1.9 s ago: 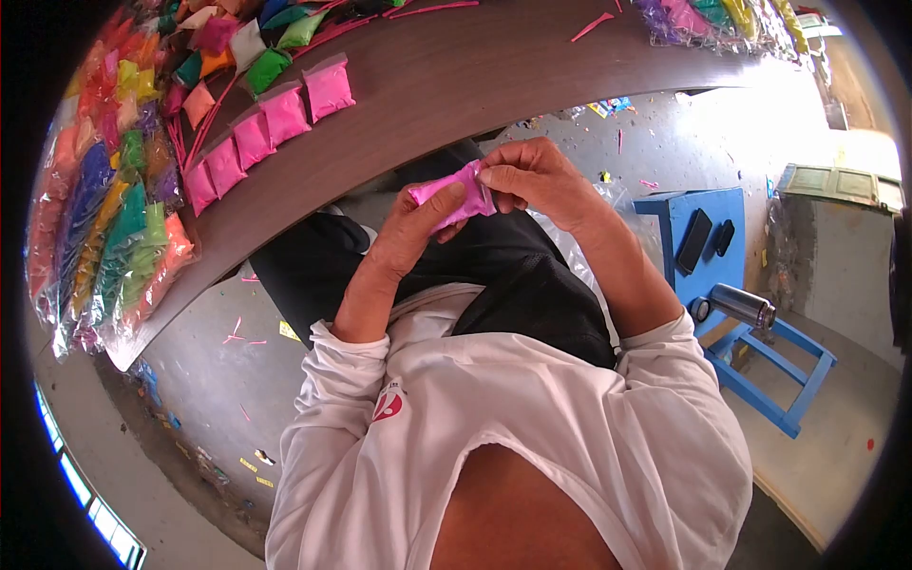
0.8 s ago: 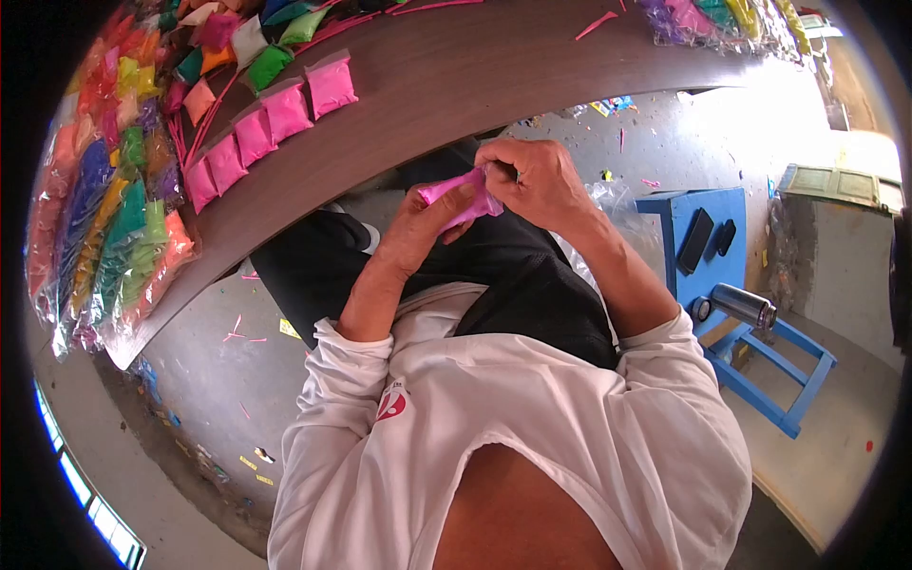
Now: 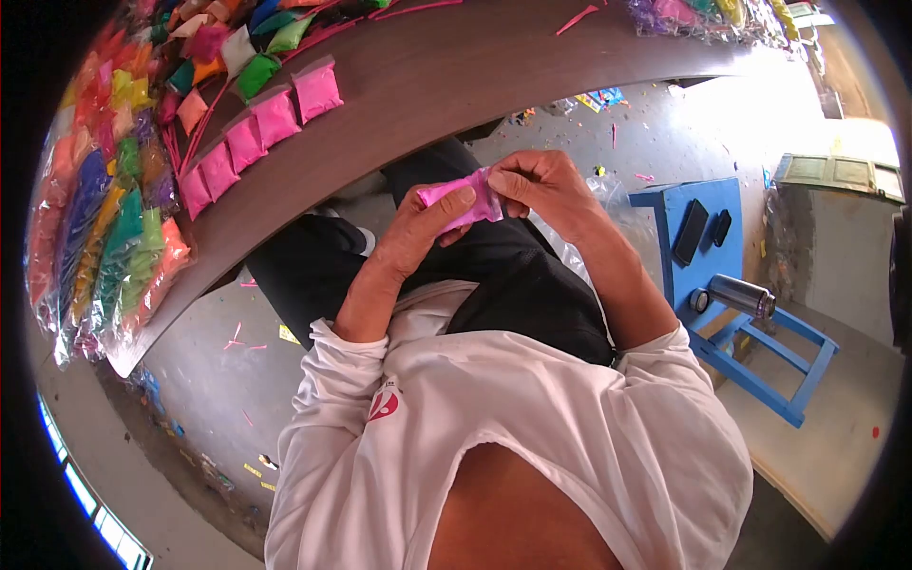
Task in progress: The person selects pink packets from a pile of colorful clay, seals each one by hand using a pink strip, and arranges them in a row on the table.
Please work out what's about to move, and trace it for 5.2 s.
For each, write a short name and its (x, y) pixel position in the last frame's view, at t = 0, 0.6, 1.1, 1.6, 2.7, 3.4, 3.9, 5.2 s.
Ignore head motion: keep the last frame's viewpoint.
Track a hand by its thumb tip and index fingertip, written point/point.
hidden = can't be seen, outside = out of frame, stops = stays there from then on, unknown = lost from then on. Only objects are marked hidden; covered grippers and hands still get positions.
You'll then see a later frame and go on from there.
left hand: (470, 190)/(473, 217) (468, 189)/(466, 219) (468, 186)/(471, 213) (466, 183)/(467, 211) (463, 183)/(471, 206) (464, 176)/(476, 202) (478, 184)/(485, 205) (485, 184)/(490, 208)
right hand: (492, 176)/(487, 184) (561, 130)/(559, 137) (495, 199)/(493, 200) (514, 173)/(509, 166) (488, 218)/(489, 186) (491, 215)/(497, 192) (497, 218)/(506, 207) (519, 177)/(511, 208)

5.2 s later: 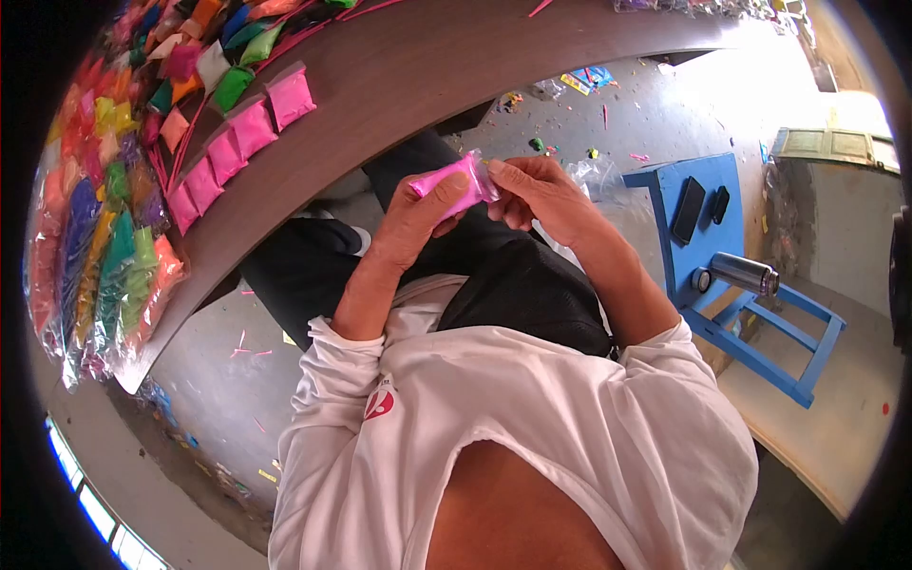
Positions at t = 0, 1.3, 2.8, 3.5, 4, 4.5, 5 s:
pink clay packet: (453, 185) (447, 183) (425, 102) (327, 79) hidden hidden hidden
left hand: (459, 175)/(469, 199) (452, 172)/(459, 200) (445, 173)/(436, 221) (353, 158)/(346, 202) (322, 131)/(305, 158) (334, 137)/(318, 162) (332, 137)/(313, 163)
right hand: (495, 165)/(491, 197) (502, 176)/(492, 181) (431, 67)/(436, 79) (315, 105)/(308, 73) (291, 114)/(258, 88) (284, 105)/(263, 80) (274, 54)/(263, 40)

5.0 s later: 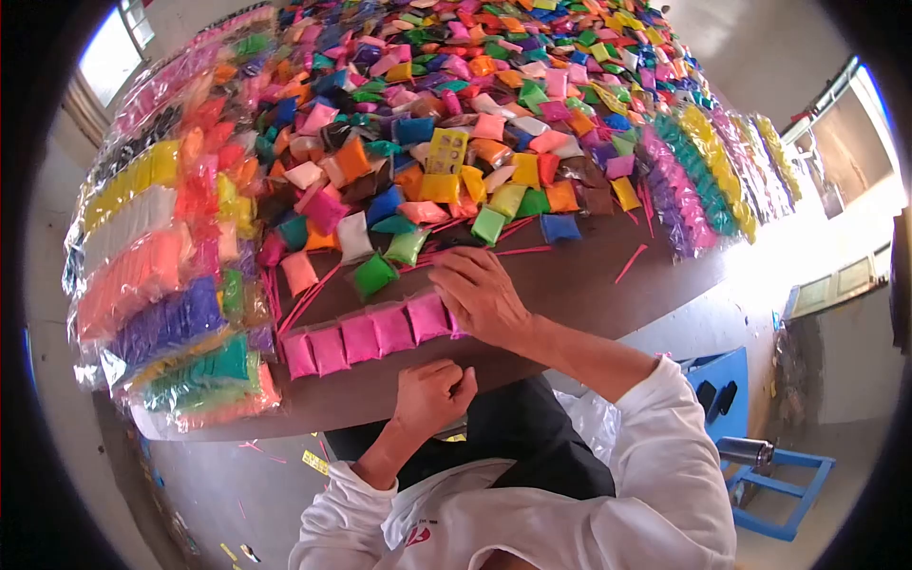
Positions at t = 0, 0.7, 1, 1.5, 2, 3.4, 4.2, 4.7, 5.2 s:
pink clay packet: hidden hidden hidden hidden (595, 116) (564, 328) (518, 294) (499, 302) (501, 302)
left hand: (472, 373)/(453, 388) (565, 391)/(546, 390) (569, 388)/(546, 388) (564, 388)/(542, 390) (564, 384)/(542, 387) (552, 321)/(548, 352) (555, 390)/(542, 387) stops
right hand: (443, 290)/(438, 274) (495, 211)/(496, 201) (483, 217)/(486, 207) (592, 126)/(599, 125) (594, 126)/(601, 123) (581, 336)/(565, 326) (518, 290)/(523, 282) (507, 309)/(513, 284) (581, 236)/(578, 225)

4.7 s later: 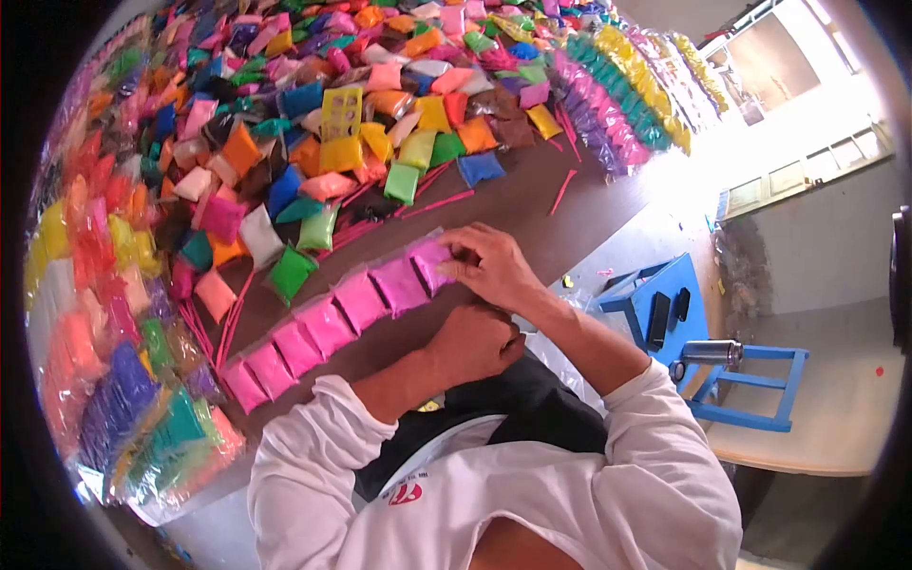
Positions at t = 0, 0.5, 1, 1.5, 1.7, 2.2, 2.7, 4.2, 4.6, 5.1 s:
pink clay packet: (534, 94) (534, 94) (537, 98) (526, 145) (500, 200) (469, 245) stops
right hand: (444, 270)/(444, 242) (510, 174)/(504, 162) (549, 106)/(551, 93) (535, 145)/(525, 143) (509, 199)/(502, 197) (484, 236)/(492, 225) (464, 257)/(469, 244) (371, 106)/(384, 106) (290, 42)/(289, 36) (273, 70)/(273, 57)

